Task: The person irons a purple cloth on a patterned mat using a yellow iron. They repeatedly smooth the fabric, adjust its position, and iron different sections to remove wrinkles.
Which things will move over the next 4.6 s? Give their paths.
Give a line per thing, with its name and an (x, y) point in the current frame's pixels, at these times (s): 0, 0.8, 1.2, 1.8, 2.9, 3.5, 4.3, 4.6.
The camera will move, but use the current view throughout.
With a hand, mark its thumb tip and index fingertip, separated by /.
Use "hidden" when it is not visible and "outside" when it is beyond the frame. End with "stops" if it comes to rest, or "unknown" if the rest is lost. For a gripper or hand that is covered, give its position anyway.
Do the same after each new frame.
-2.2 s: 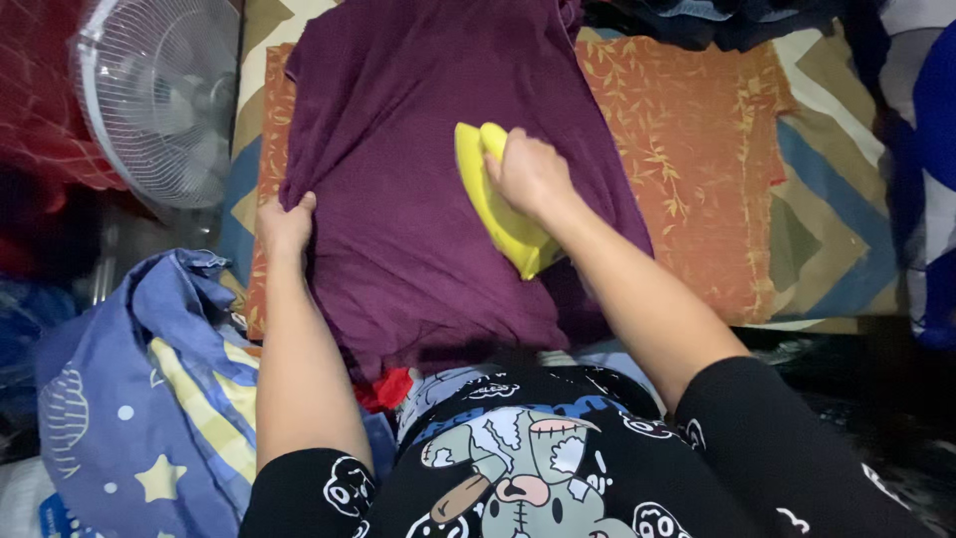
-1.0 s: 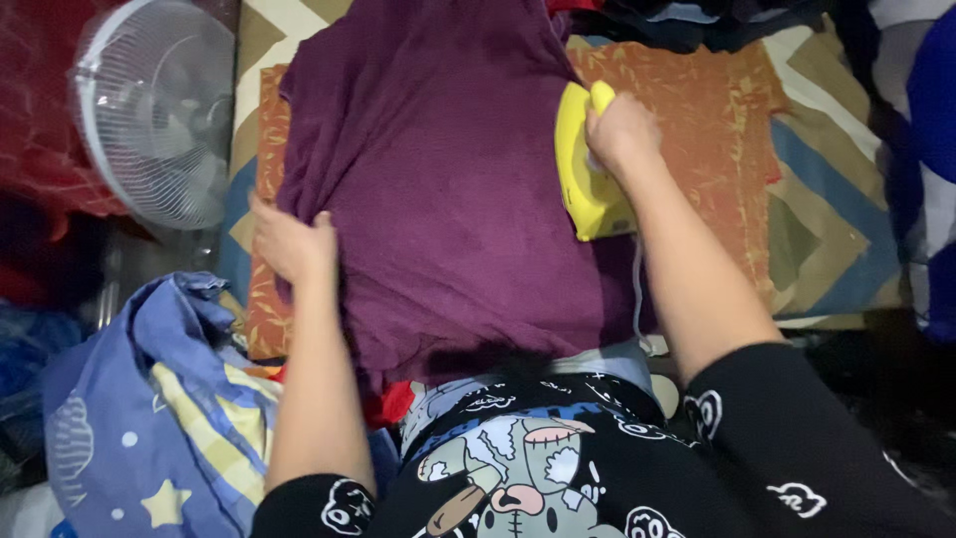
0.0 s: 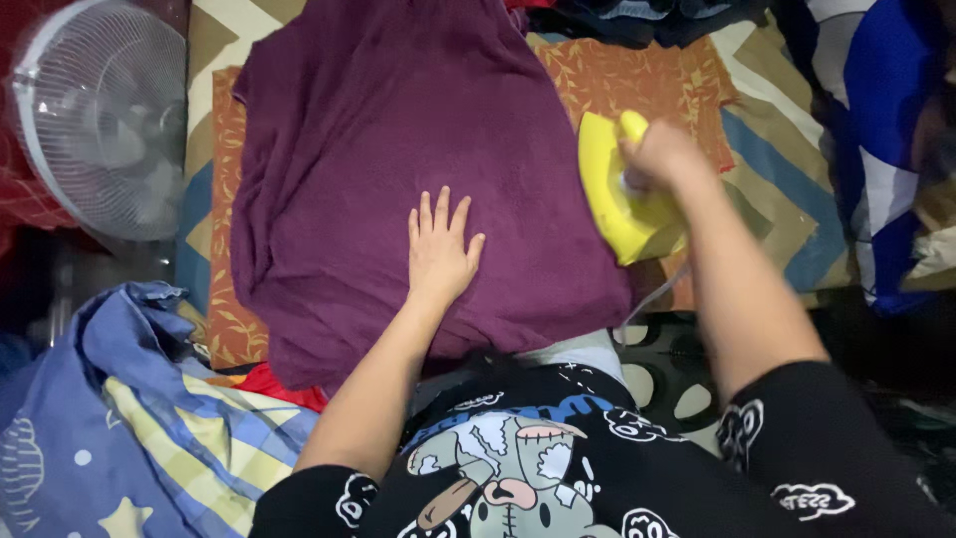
yellow iron: (629, 188) (678, 49) (678, 49) (678, 49) (678, 49) (678, 49) (510, 201) (548, 184)
purple cloth: (418, 187) (418, 187) (417, 187) (431, 190) (429, 182) (438, 188) stops
left hand: (481, 237)/(464, 196) (443, 216)/(424, 184) (288, 205)/(271, 201) (434, 289)/(432, 246) (402, 230)/(383, 184) (405, 232)/(380, 185) (364, 184)/(357, 191) (369, 184)/(361, 192)
right hand: (621, 144)/(646, 149) (666, 105)/(704, 95) (555, 157)/(568, 150) (588, 180)/(611, 170) (571, 97)/(572, 101) (658, 89)/(715, 91) (482, 201)/(507, 176) (531, 179)/(542, 144)

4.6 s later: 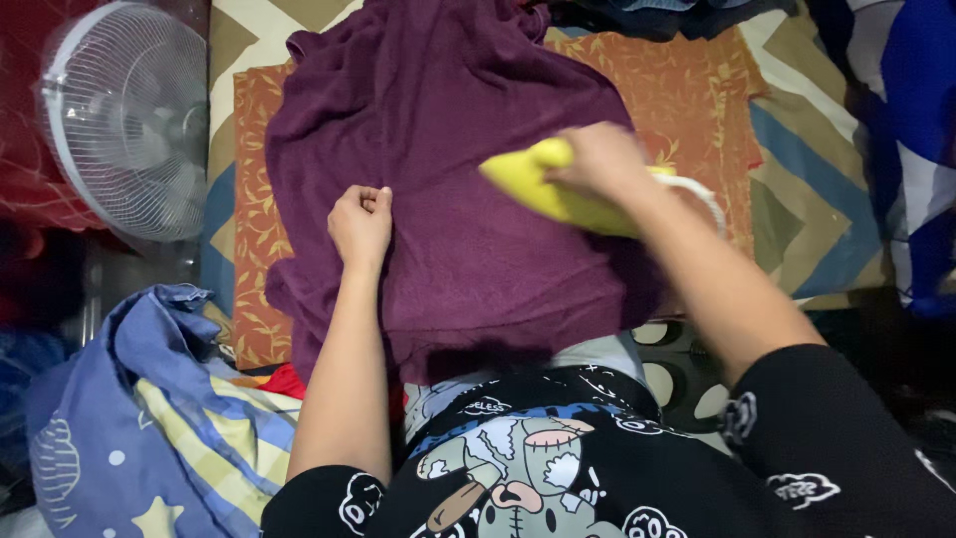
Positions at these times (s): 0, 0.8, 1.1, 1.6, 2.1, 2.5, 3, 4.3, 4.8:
yellow iron: (565, 187) (558, 152) (536, 190) (549, 174) (590, 190) (591, 177) (585, 161) (495, 187) (610, 163)
left hand: (384, 190)/(376, 198) (375, 188)/(370, 196) (335, 212)/(253, 187) (340, 221)/(293, 185) (487, 123)/(504, 103) (503, 92)/(515, 28) (508, 47)/outside (440, 231)/(405, 192) (442, 232)/(405, 193)
right hand: (548, 183)/(559, 147) (527, 139)/(553, 116) (515, 203)/(529, 173) (523, 177)/(542, 143) (575, 182)/(584, 164) (569, 151)/(596, 140) (577, 124)/(606, 120) (480, 153)/(497, 133) (601, 123)/(628, 111)

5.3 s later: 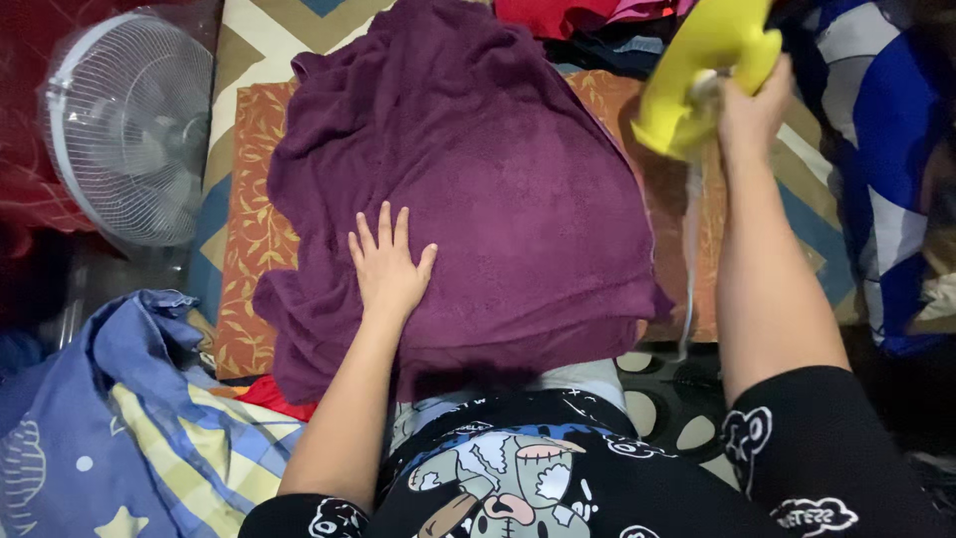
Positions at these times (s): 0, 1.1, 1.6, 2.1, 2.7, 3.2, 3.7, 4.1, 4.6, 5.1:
yellow iron: (705, 72) (683, 78) (683, 78) (683, 78) (683, 78) (702, 68) (466, 236) (423, 240) (373, 236) (461, 232)
purple cloth: (460, 209) (486, 208) (490, 206) (485, 206) stops
left hand: (433, 249)/(400, 209) (557, 263)/(554, 259) (405, 284)/(378, 240) (349, 218)/(326, 209) (334, 208)/(298, 172) (347, 248)/(343, 249) (368, 287)/(317, 249) (358, 309)/(314, 262) (348, 317)/(303, 287) (346, 291)/(291, 245)
right hand: (714, 91)/(738, 71) (690, 188)/(710, 158) (588, 237)/(580, 232) (574, 188)/(559, 166) (570, 148)/(595, 127) (720, 52)/(745, 46) (447, 239)/(469, 204) (407, 247)/(420, 212) (345, 235)/(366, 204) (441, 230)/(460, 197)

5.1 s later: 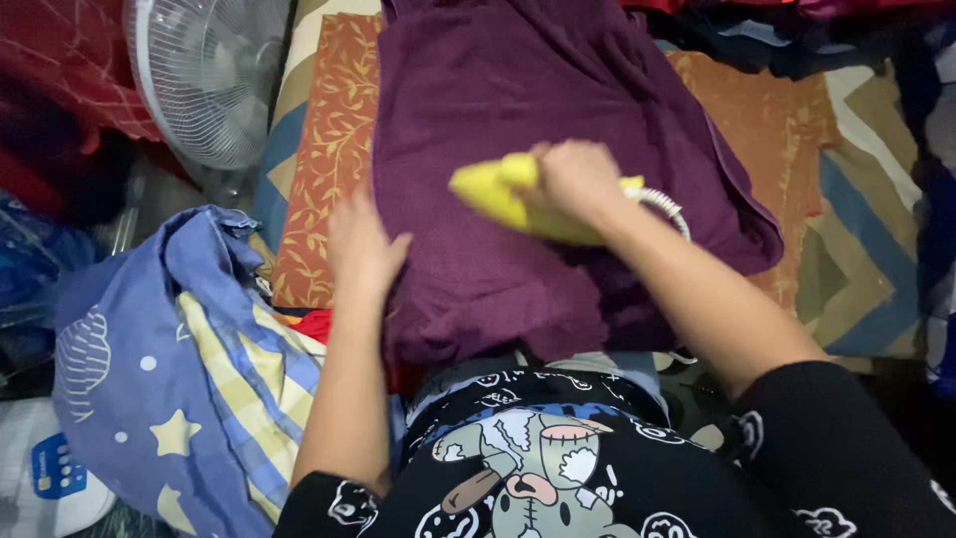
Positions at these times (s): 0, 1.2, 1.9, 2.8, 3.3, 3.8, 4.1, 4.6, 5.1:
yellow iron: (541, 199) (586, 171) (641, 212) (815, 89) (829, 89) stops
left hand: (407, 241)/(362, 185) (498, 212)/(463, 167) (500, 213)/(464, 168) (489, 210)/(458, 168) (417, 190)/(393, 178) (414, 282)/(412, 257) (422, 233)/(391, 219) (405, 226)/(367, 185) (405, 148)/(400, 105)
right hand: (515, 195)/(540, 163) (563, 149)/(594, 133) (617, 192)/(656, 180) (784, 116)/(851, 104) (662, 160)/(699, 155) (705, 249)/(723, 245) (679, 179)/(718, 156) (695, 192)/(717, 158) (606, 119)/(638, 97)

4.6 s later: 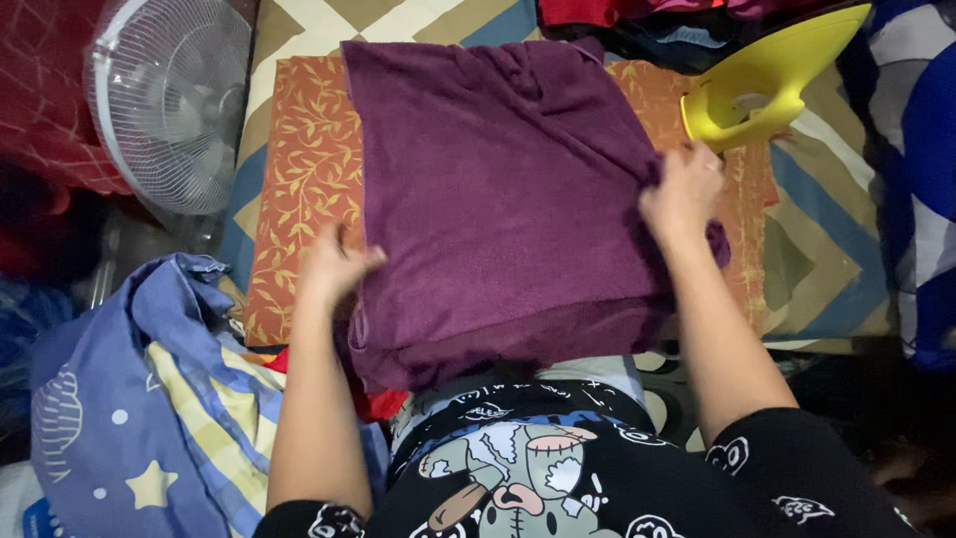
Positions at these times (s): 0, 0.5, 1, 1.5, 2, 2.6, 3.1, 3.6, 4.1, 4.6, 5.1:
yellow iron: (765, 81) (765, 81) (765, 81) (719, 92) (432, 177) (425, 218) (542, 176) (540, 179) (547, 183) (669, 118) (681, 113)
purple cloth: (515, 209) (516, 213) (513, 208) (516, 207) (522, 205) (522, 204) (515, 210) (512, 207) (521, 211) (490, 218) (480, 218)
left hand: (372, 254)/(333, 218) (368, 178)/(359, 137) (369, 214)/(324, 189) (373, 241)/(346, 217) (372, 256)/(334, 229) (349, 246)/(329, 227) (360, 230)/(342, 225) (402, 213)/(353, 194) (424, 196)/(412, 201) (308, 236)/(276, 221) (561, 316)/(567, 283)
right hand: (651, 192)/(667, 158) (560, 131)/(589, 106) (737, 120)/(784, 135) (733, 93)/(758, 76) (414, 154)/(438, 135) (413, 204)/(428, 182) (543, 151)/(568, 133) (542, 156)/(566, 140) (549, 159)/(572, 145) (686, 98)/(707, 74) (713, 95)/(722, 61)

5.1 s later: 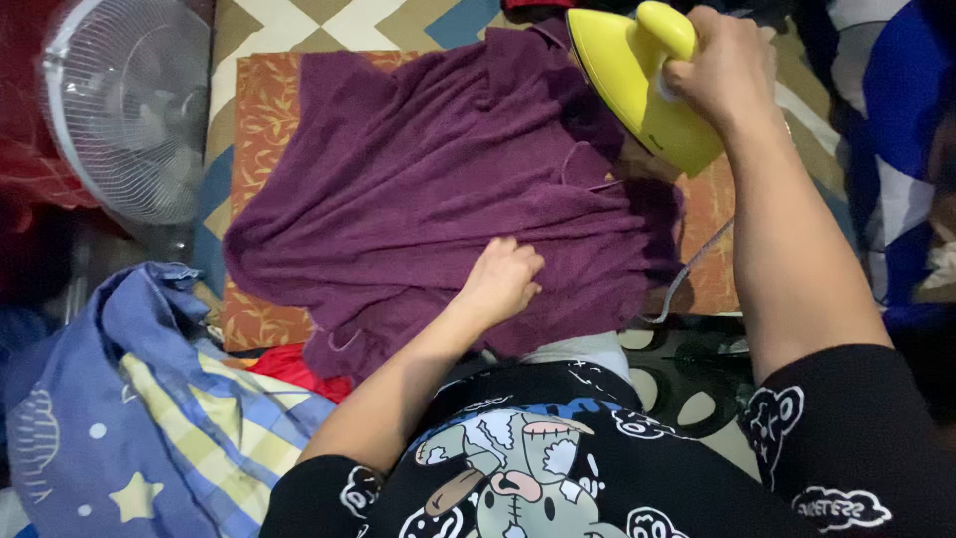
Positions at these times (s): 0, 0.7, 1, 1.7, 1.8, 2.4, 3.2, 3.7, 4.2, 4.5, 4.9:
yellow iron: (647, 87) (690, 98) (677, 104) (621, 144) (602, 132) (552, 152) (483, 181) (486, 188) (482, 194) (490, 189) (515, 194)
purple cloth: (456, 206) (444, 205) (453, 204) (452, 209) (452, 209) (454, 208) (435, 208) (433, 204) stops
left hand: (542, 298)/(546, 265) (628, 240)/(631, 232) (661, 330)/(674, 313) (395, 178)/(387, 161) (327, 148)/(261, 133) (265, 137)/(236, 135) (259, 171)/(237, 177) (424, 296)/(426, 267) (452, 188)/(438, 184) (518, 176)/(480, 171) (529, 179)/(502, 157)
right hand: (677, 66)/(684, 32) (717, 84)/(729, 61) (693, 91)/(705, 65) (633, 143)/(637, 114) (607, 137)/(602, 104) (556, 155)/(553, 132) (458, 153)/(495, 158) (471, 160)/(492, 165) (521, 117)/(514, 147) (593, 148)/(616, 141) (592, 128)/(610, 126)

